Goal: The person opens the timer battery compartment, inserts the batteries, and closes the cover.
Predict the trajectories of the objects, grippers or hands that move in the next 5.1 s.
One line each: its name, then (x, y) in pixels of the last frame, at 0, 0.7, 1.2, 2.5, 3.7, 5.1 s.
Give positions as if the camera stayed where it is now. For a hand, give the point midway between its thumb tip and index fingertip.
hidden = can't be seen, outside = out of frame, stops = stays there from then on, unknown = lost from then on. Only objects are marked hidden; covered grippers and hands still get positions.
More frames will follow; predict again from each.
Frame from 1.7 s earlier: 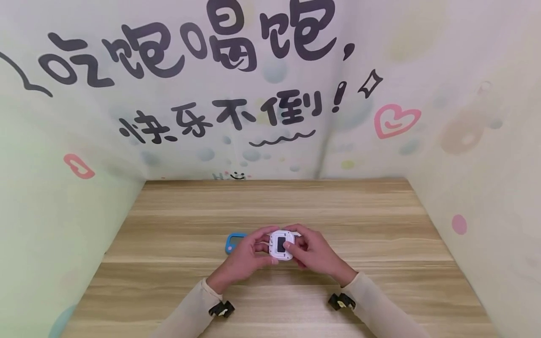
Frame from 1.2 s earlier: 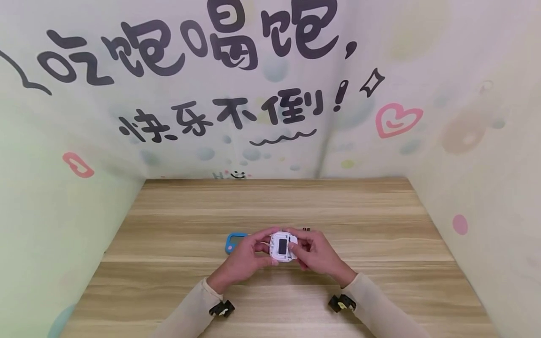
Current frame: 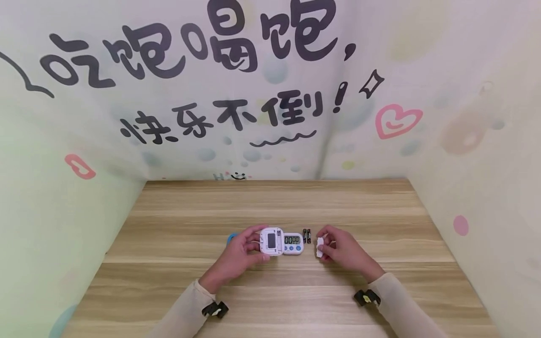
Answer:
white digital timer: (271, 241) (271, 243) (271, 243) (273, 244) (274, 245) (278, 250)
small black battery: (309, 236) (309, 236) (309, 236) (299, 232) (282, 249) (287, 249)
right hand: (316, 244) (315, 248) (309, 234) (295, 233) (280, 250) (283, 249)

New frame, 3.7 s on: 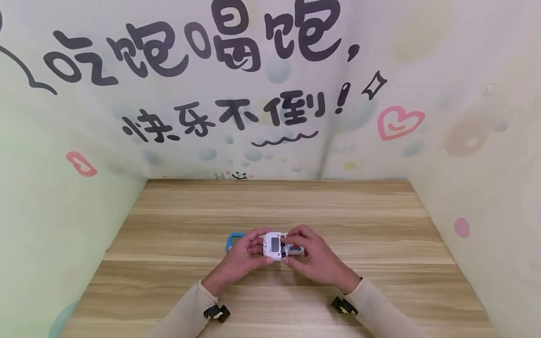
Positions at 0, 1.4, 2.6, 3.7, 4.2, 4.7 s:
white battery cover: (321, 256) (321, 256) (321, 256) (321, 258) (320, 253) (308, 248)
right hand: (280, 250) (283, 249) (311, 246) (318, 259) (316, 251) (304, 245)

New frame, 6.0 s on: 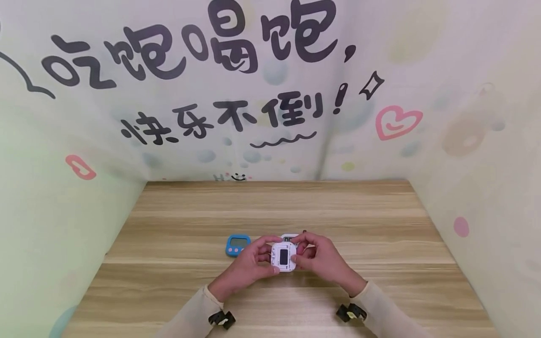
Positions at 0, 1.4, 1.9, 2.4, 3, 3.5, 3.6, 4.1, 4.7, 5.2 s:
white digital timer: (283, 256) (285, 245) (291, 239) (283, 246) (269, 245) (264, 243) (264, 243) (262, 245) stops
white battery cover: (292, 256) (293, 242) hidden hidden hidden hidden hidden hidden hidden hidden
left hand: (280, 254) (280, 246) (278, 241) (276, 248) (265, 245) (261, 242) (260, 243) (259, 244) (252, 239) (236, 239)
right hand: (290, 252) (292, 248) (292, 245) (287, 245) (274, 245) (268, 242) (267, 243) (266, 245) (261, 240) (246, 239)

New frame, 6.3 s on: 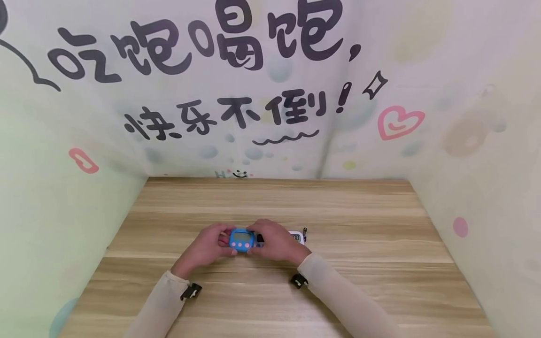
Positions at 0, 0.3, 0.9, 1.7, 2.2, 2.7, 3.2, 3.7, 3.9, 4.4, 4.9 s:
blue digital timer: (242, 239) (248, 239) (271, 240) (285, 240) (290, 236) (286, 240) (284, 240) (282, 239) (280, 239) (282, 243) (285, 244)
blue battery cover: hidden hidden hidden hidden hidden hidden (281, 232) (287, 238) (287, 241) (290, 245) (292, 248)
left hand: (236, 239) (243, 238) (263, 240) (273, 243) (275, 242) (275, 242) (274, 240) (270, 235) (275, 239) (278, 241) (280, 244)
right hand: (246, 240) (253, 238) (273, 241) (287, 235) (288, 234) (287, 244) (284, 239) (281, 240) (278, 242) (282, 239) (283, 240)

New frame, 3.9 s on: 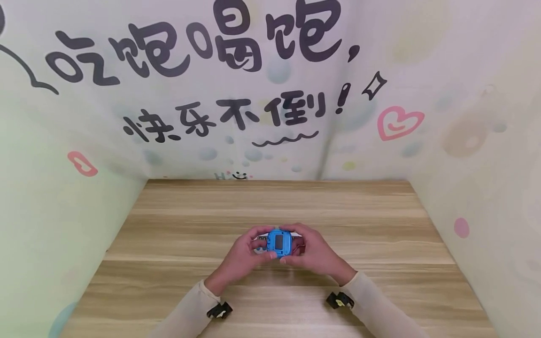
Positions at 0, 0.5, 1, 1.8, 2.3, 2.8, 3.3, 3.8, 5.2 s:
blue battery cover: (287, 243) (290, 247) (292, 250) (291, 245) (294, 253) (301, 274) (305, 282) stops
right hand: (278, 244) (282, 241) (283, 242) (286, 240) (291, 249) (297, 270) (300, 277) (303, 255) (301, 235)

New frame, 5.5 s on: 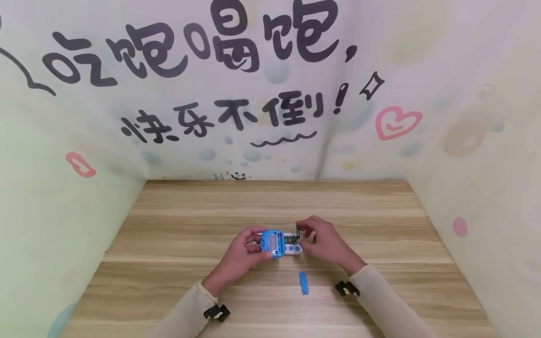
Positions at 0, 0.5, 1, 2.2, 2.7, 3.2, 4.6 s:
small black battery: (298, 233) (287, 242) (282, 247) (285, 249) (285, 250) (288, 248) (282, 250)
right hand: (297, 233) (285, 242) (280, 248) (280, 247) (280, 250) (282, 247) (299, 281)

